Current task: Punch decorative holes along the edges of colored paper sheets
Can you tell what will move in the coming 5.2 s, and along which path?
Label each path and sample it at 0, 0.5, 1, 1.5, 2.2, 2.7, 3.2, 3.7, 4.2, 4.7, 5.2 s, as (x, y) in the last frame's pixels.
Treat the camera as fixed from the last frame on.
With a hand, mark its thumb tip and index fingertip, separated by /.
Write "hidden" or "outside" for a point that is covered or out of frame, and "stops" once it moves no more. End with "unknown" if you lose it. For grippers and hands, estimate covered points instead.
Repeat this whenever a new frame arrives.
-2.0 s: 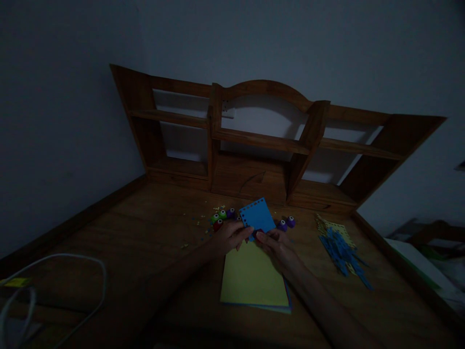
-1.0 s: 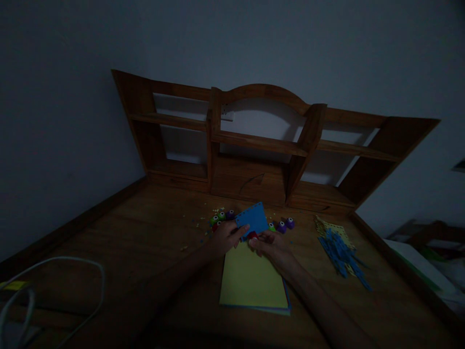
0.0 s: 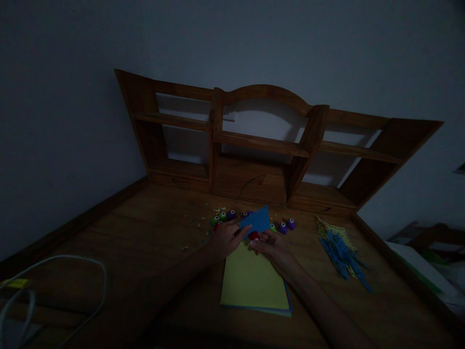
small blue paper square: (256, 220) (258, 220) (259, 221) (256, 218) (257, 218) (256, 218) (254, 215) (255, 216) (241, 204) stops
red craft punch: (254, 236) (255, 236) (257, 238) (257, 234) (257, 233) (258, 233) (257, 233) (255, 234) (252, 237) (261, 234) (264, 231)
left hand: (250, 229)/(247, 238) (250, 230)/(249, 238) (251, 231)/(251, 235) (250, 230)/(250, 234) (251, 231)/(249, 235) (250, 230)/(249, 235) (247, 226)/(246, 234) (246, 225)/(245, 232) (238, 215)/(234, 229) stops
right hand: (253, 245)/(258, 241) (253, 244)/(256, 239) (252, 247)/(256, 237) (256, 241)/(258, 235) (256, 241)/(258, 234) (255, 240)/(256, 232) (256, 240)/(259, 231) (255, 242)/(257, 235) (252, 247)/(251, 236) (268, 230)/(262, 226) (271, 227)/(267, 224)

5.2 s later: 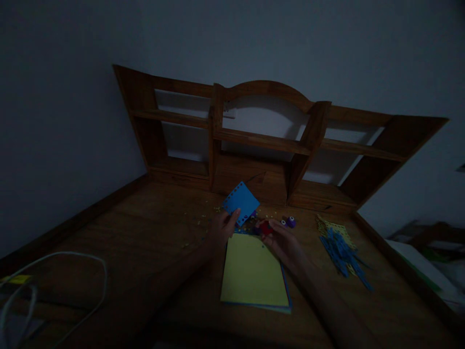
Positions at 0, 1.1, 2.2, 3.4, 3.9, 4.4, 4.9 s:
small blue paper square: (241, 203) (249, 244) (253, 235) stops
red craft punch: (264, 229) (263, 234) (266, 241) (267, 246) (264, 244) (262, 239) (279, 224)
left hand: (239, 212)/(234, 228) (254, 235)/(259, 230) (255, 245)/(262, 243) (254, 251)/(261, 251) (252, 248)/(258, 246) unknown
right hand: (272, 225)/(267, 222) (256, 242)/(255, 222) (256, 253)/(251, 238) (257, 261)/(253, 249) (257, 259)/(252, 248) (259, 248)/(253, 231) (275, 226)/(278, 223)

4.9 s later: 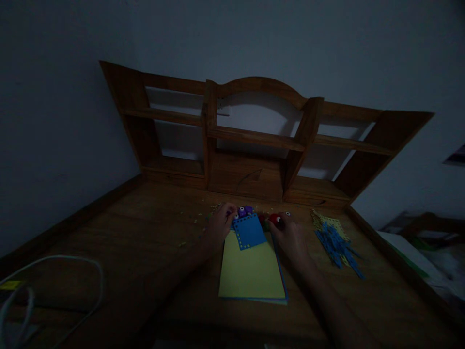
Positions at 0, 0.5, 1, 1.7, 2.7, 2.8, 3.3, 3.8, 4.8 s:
small blue paper square: (249, 231) (249, 231) (249, 231) (249, 231) (246, 233) (247, 233) (252, 219) (254, 213) (248, 222)
left hand: (235, 213)/(237, 212) (245, 228)/(242, 213) (242, 235)/(242, 213) (232, 216)/(239, 211) (226, 207)/(232, 207) (226, 207)/(231, 207) (231, 205)/(231, 201) (243, 216)/(242, 207) (239, 228)/(243, 226)
right hand: (271, 221)/(274, 219) (274, 224)/(282, 217) (276, 226)/(283, 221) (276, 228)/(282, 219) (260, 231)/(260, 232) (261, 229)/(260, 232) (269, 220)/(266, 223) (270, 221)/(267, 222) (285, 217)/(288, 205)

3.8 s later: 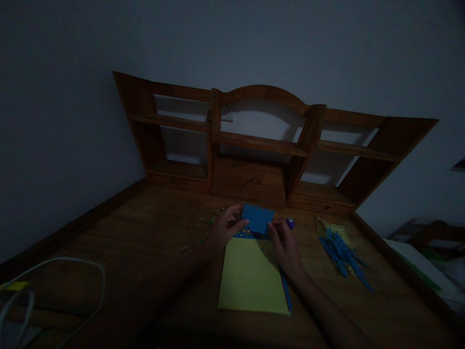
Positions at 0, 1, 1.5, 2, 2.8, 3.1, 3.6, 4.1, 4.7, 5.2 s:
small blue paper square: (257, 219) (253, 230) (263, 245) (260, 248) (254, 252) (254, 244) (240, 207) (241, 205) (248, 211) (247, 211)
green craft punch: hidden (221, 217) (221, 217) (221, 217) (220, 215) (233, 191) (267, 216) (255, 228) (252, 231) (252, 232)
left hand: (246, 221)/(245, 212) (242, 234)/(246, 232) (253, 247)/(255, 241) (252, 248)/(248, 250) (250, 250)/(243, 253) (250, 243)/(243, 248) (240, 219)/(239, 225) (241, 217)/(240, 225) (242, 224)/(237, 238) (242, 222)/(238, 237)
right hand: (273, 227)/(270, 228) (289, 223)/(292, 211) unknown

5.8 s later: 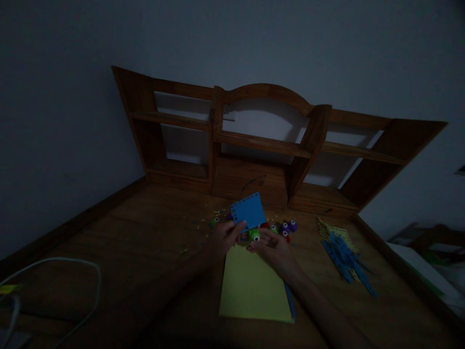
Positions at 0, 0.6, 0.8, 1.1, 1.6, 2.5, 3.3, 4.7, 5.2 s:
small blue paper square: (248, 212) (252, 217) (253, 218) (255, 221) (255, 221) (253, 225) (252, 227) (239, 212) (228, 205)
green craft punch: (254, 235) (254, 235) (254, 235) (255, 238) (255, 238) (254, 244) (253, 246) (252, 243) (257, 235)
left hand: (243, 224)/(239, 239) (246, 228)/(240, 243) (247, 230)/(241, 245) (248, 232)/(241, 247) (249, 233)/(241, 248) (249, 234)/(240, 253) (250, 237)/(242, 245) (240, 220)/(234, 233) (232, 211)/(227, 226)
right hand: (253, 245)/(253, 233) (255, 243)/(256, 241) (258, 240)/(255, 241) (256, 240)/(254, 240) (256, 239)/(254, 241) (255, 244)/(260, 250) (254, 245)/(255, 251) (255, 239)/(251, 244) (264, 230)/(259, 224)

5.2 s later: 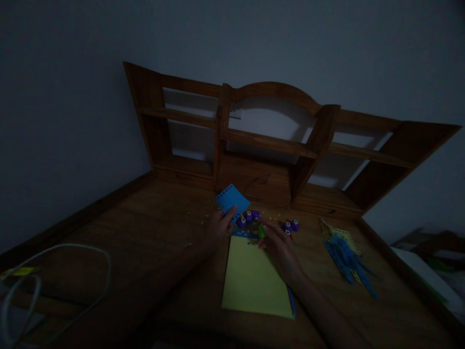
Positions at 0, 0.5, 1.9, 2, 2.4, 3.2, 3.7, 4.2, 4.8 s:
green craft punch: (261, 232) (255, 238) (260, 241) (259, 241) (264, 236) (264, 232) (263, 230) (264, 230) (287, 215)
right hand: (267, 227)/(262, 221) (259, 233)/(255, 234) (264, 235)/(258, 231) (264, 235)/(257, 232) (272, 226)/(260, 232) (273, 224)/(262, 225) (268, 227)/(260, 224) (264, 232)/(261, 222) (282, 222)/(285, 212)

